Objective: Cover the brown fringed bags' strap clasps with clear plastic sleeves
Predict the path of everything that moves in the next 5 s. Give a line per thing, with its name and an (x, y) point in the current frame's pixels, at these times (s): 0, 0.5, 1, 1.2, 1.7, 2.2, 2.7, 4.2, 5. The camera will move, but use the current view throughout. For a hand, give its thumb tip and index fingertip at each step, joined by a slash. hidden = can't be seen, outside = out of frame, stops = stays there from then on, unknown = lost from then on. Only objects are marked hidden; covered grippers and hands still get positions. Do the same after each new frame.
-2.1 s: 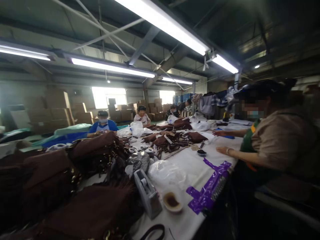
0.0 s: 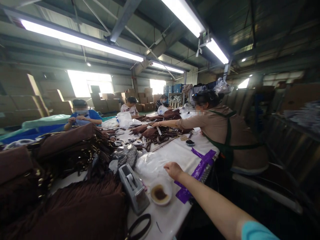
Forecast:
right hand: (166, 169)/(164, 169) (167, 168)/(166, 169) outside outside outside outside outside outside outside

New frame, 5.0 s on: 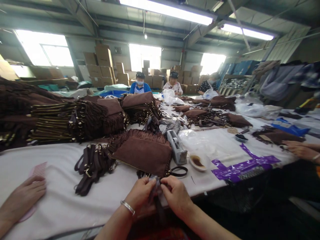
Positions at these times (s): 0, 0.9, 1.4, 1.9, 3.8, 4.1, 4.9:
clear plastic sleeve: (154, 189) (147, 184) (152, 185) hidden hidden hidden (148, 190)
left hand: (158, 177)/(156, 186) (153, 184)/(155, 190) stops
right hand: (163, 185)/(159, 185) (156, 189)/(149, 184) (155, 183)/(156, 185) (153, 185)/(156, 186) (185, 150)/(184, 152) (181, 160)/(178, 154) (148, 185)/(148, 173)

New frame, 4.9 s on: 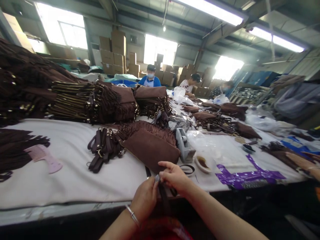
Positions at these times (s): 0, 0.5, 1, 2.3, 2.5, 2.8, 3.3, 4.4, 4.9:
clear plastic sleeve: (157, 179) (156, 178) (156, 180) (156, 182) (156, 182) (156, 182) (157, 182) (162, 186) (166, 188)
dark brown strap with clasp: (163, 196) (163, 196) (163, 198) (163, 199) (162, 199) (162, 199) (163, 198) (166, 200) (168, 201)
left hand: (157, 182)/(158, 188) (156, 183)/(158, 187) (155, 183)/(156, 188) (155, 184)/(158, 186) (155, 184)/(157, 186) (154, 184)/(155, 184) (155, 186)/(156, 178) (166, 182)/(162, 190) (167, 179)/(160, 187)
right hand: (160, 173)/(158, 164) (156, 171)/(155, 164) (160, 178)/(159, 169) (155, 176)/(156, 178) (154, 174)/(157, 181) (157, 175)/(152, 174) (166, 183)/(161, 171) (168, 190)/(167, 181) (168, 190)/(171, 185)

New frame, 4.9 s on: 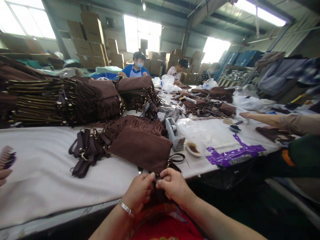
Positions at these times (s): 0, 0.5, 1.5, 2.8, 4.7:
clear plastic sleeve: (155, 181) (155, 180) (153, 184) (143, 188) (147, 187)
dark brown strap with clasp: (158, 193) (158, 196) (157, 195) (147, 199) (148, 199)
left hand: (156, 172)/(149, 181) (157, 174)/(150, 183) (155, 184)/(156, 191) (139, 194)/(141, 199) unknown
right hand: (157, 182)/(161, 177) (161, 189)/(161, 184) (161, 190)/(164, 194) (150, 187)/(145, 187) (152, 195)/(155, 201)

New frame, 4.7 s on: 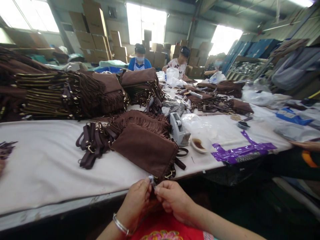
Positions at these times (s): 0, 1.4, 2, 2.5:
clear plastic sleeve: (151, 181) (156, 190) (158, 201) (161, 203)
dark brown strap with clasp: (153, 192) (152, 185) stops
right hand: (157, 189)/(160, 194) (158, 191)/(157, 195) (161, 187)/(156, 197) (158, 194)/(163, 204)

